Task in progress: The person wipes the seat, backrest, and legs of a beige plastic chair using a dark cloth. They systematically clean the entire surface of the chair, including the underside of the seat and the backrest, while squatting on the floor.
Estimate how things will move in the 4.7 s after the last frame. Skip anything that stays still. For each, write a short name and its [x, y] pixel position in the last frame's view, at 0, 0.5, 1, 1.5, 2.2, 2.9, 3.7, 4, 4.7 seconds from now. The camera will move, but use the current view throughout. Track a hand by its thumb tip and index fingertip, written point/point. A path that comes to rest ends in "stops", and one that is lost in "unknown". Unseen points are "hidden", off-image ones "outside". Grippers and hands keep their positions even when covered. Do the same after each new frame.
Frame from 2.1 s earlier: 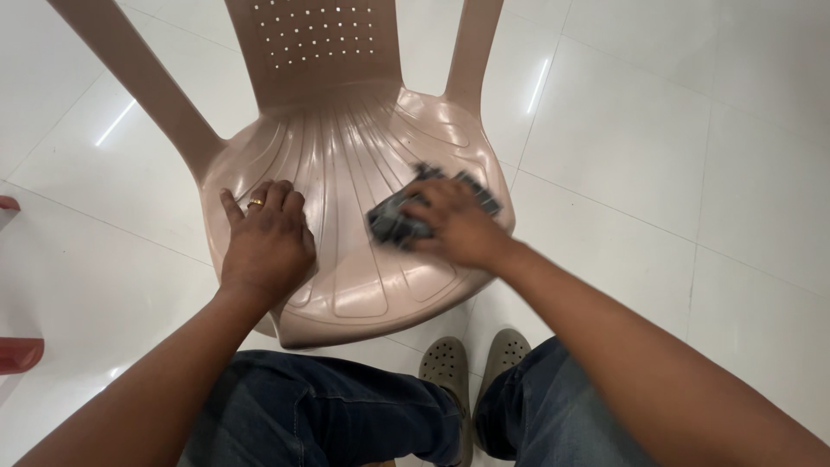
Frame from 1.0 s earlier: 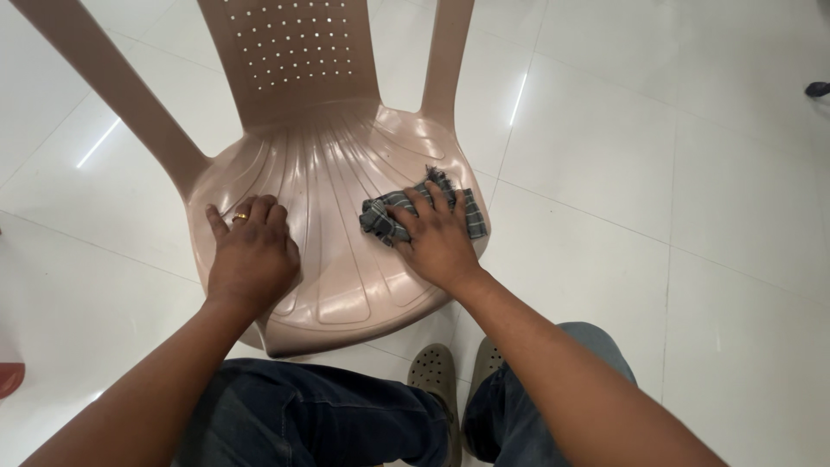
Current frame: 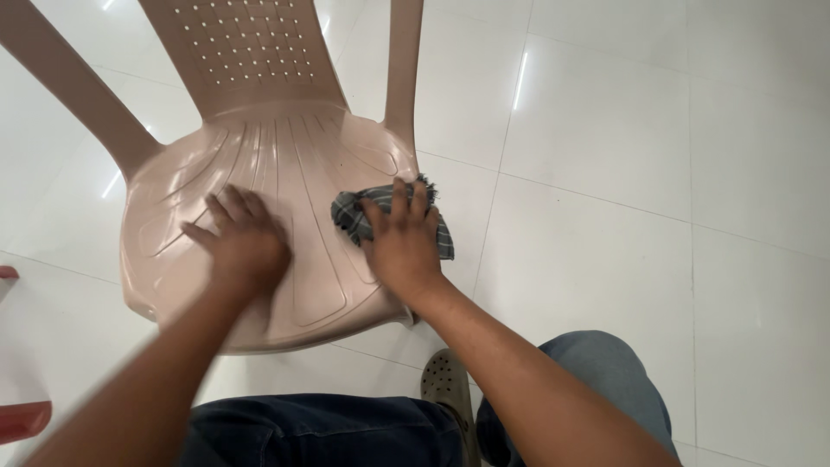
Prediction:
dark checked cloth: [392, 215] [417, 177] [417, 142] [412, 179] [411, 157] [401, 219] [398, 190] [397, 212] [386, 224]
left hand: [278, 220]/[248, 194] [321, 253]/[280, 215] [326, 250]/[285, 213] [322, 251]/[283, 214] [324, 249]/[283, 211] [325, 247]/[285, 212] [321, 297]/[301, 237] [311, 279]/[302, 238] [318, 277]/[287, 233]
right hand: [366, 246]/[371, 201] [408, 187]/[423, 184] [408, 155]/[415, 153] [403, 196]/[424, 183] [405, 170]/[423, 158] [389, 239]/[419, 208] [389, 212]/[409, 171] [380, 237]/[395, 195] [366, 251]/[367, 213]

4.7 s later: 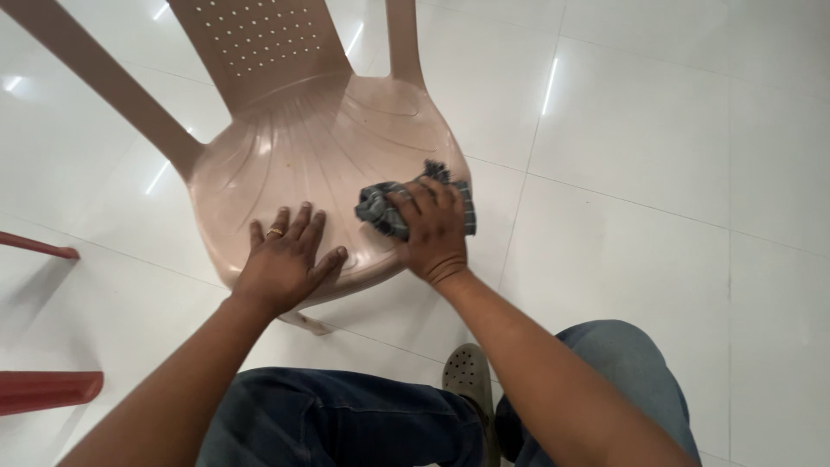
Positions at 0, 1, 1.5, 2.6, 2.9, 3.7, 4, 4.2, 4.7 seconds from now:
beige plastic chair: [314, 156] [318, 144] [314, 139] [354, 141] [354, 135] [358, 138] [353, 134] stops
dark checked cloth: [412, 205] [390, 227] [405, 201] [434, 221] [463, 187] [442, 214] [460, 180] [448, 201] [397, 237]
left hand: [343, 254]/[315, 211] [337, 266]/[325, 216] [309, 252]/[265, 210] [323, 295]/[344, 230] [331, 279]/[352, 224] [342, 264]/[356, 225] [339, 265]/[367, 227] [338, 265]/[370, 226] [324, 250]/[342, 224]
right hand: [392, 232]/[394, 193] [375, 258]/[372, 219] [393, 232]/[401, 192] [408, 245]/[451, 217] [440, 211]/[484, 187] [416, 238]/[460, 208] [440, 209]/[479, 175] [419, 226]/[456, 188] [361, 272]/[380, 219]

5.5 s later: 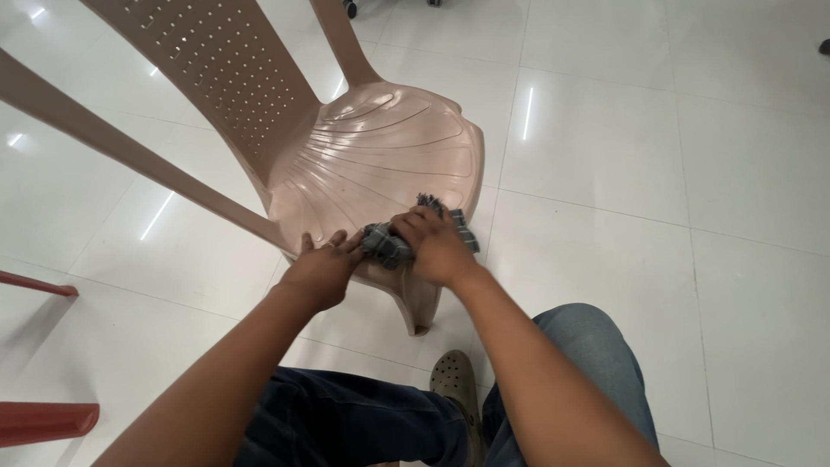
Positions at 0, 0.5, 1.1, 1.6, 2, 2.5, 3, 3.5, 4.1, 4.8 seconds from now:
beige plastic chair: [344, 161] [355, 159] [331, 161] [329, 172] [326, 170] [333, 164] [317, 161] [324, 164] [299, 185] [283, 173]
dark checked cloth: [415, 236] [365, 262] [417, 231] [395, 242] [436, 225] [405, 251] [370, 239] [358, 235] [19, 185] outside
left hand: [334, 276]/[365, 248] [280, 223]/[286, 195] [296, 269]/[266, 256] [302, 280]/[279, 270] [303, 281]/[284, 266] [303, 274]/[293, 259] [297, 279]/[283, 265] [253, 227]/[214, 199] outside outside
right hand: [411, 258]/[393, 223] [359, 294]/[337, 248] [413, 251]/[392, 219] [376, 270]/[383, 224] [407, 240]/[446, 237] [384, 245]/[408, 251] [355, 276]/[362, 231] [346, 259]/[358, 229] [20, 220]/[62, 209] outside

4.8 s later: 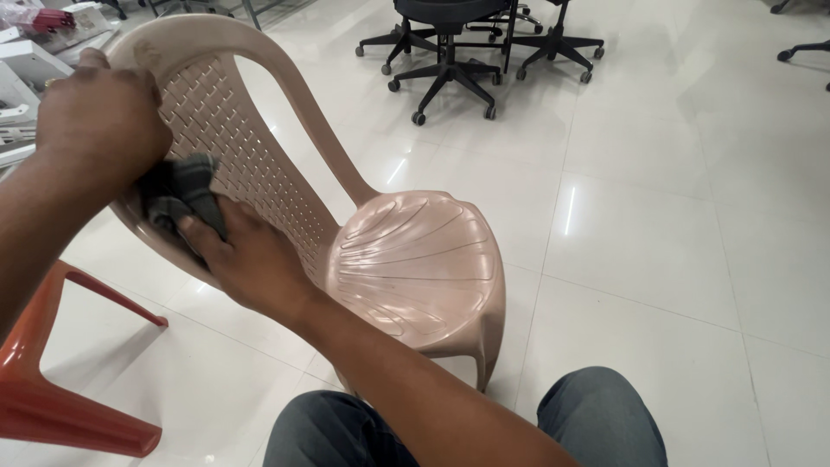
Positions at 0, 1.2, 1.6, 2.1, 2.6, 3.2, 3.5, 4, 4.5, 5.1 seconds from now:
beige plastic chair: [370, 262] [352, 238] [353, 229] [358, 226] [363, 227] [355, 256] [364, 264] [378, 259] [374, 249] [379, 258]
dark checked cloth: [184, 197] [176, 84] [182, 52] [183, 89] [224, 59] [223, 206] [215, 213] [307, 150] [391, 90] [391, 157]
left hand: [152, 120]/[147, 97] [165, 53]/[146, 45] [173, 37]/[122, 43] [173, 45]/[111, 57] [190, 118]/[181, 73] [187, 110]/[113, 35] [197, 130]/[135, 54] [245, 97]/[244, 30] [366, 80]/[371, 51] [347, 66]/[342, 63]
right hand: [183, 222]/[200, 211] [190, 135]/[195, 76] [187, 99]/[195, 56] [210, 134]/[196, 75] [229, 92]/[241, 51] [226, 235]/[229, 202] [222, 247]/[222, 212] [312, 173]/[323, 141] [395, 111]/[404, 82] [385, 173]/[403, 150]

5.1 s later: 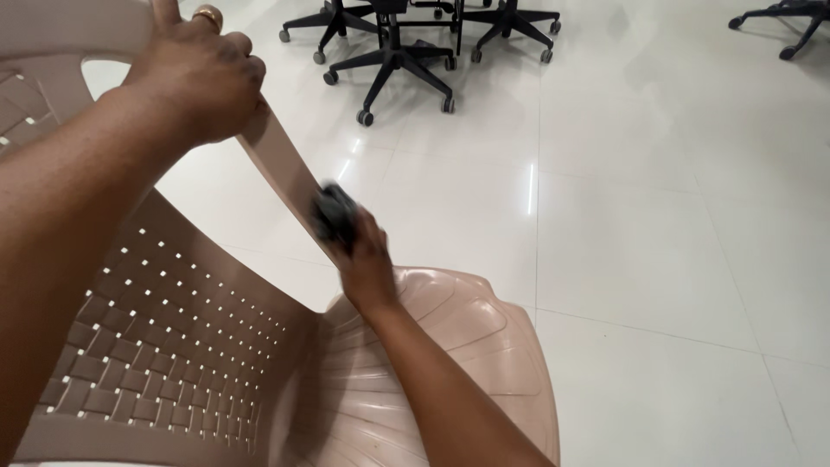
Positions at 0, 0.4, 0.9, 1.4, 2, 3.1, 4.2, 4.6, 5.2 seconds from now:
dark checked cloth: [336, 217] [260, 134] [382, 266] [398, 326] [419, 380] [421, 362] [451, 323] [469, 308] [485, 315]
left hand: [245, 98]/[237, 91] [223, 103]/[228, 86] [243, 104]/[242, 96] [345, 428]/[347, 338] outside/[357, 375] outside/[360, 376] stops
right hand: [330, 241]/[351, 204] [265, 171]/[279, 122] [384, 289]/[375, 253] [392, 375]/[369, 337] [417, 446]/[390, 395] [421, 416]/[396, 368] [436, 376]/[423, 324] [448, 356]/[446, 308] [463, 352]/[475, 302]

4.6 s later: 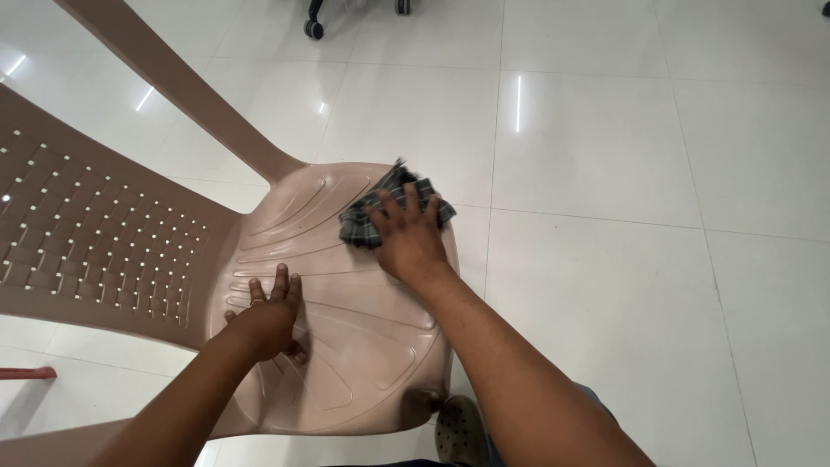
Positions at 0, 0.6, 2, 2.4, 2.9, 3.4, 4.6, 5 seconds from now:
beige plastic chair: [279, 279] [281, 280] [254, 281] [242, 288] [224, 285] [224, 288] [230, 284] [236, 280]
dark checked cloth: [393, 205] [408, 210] [387, 226] [372, 263] [314, 362] [354, 240] [337, 239] [345, 241]
left hand: [301, 361]/[297, 276] [300, 360]/[298, 275] [288, 324]/[264, 268] [291, 317]/[266, 259] [277, 325]/[271, 255] [283, 353]/[268, 264] [287, 352]/[272, 264] [285, 347]/[278, 259]
right hand: [375, 251]/[371, 206] [389, 246]/[398, 198] [392, 249]/[403, 213] [379, 285]/[391, 263] [302, 381]/[319, 368] [365, 256]/[354, 218] [336, 266]/[341, 216] [339, 269]/[349, 219]

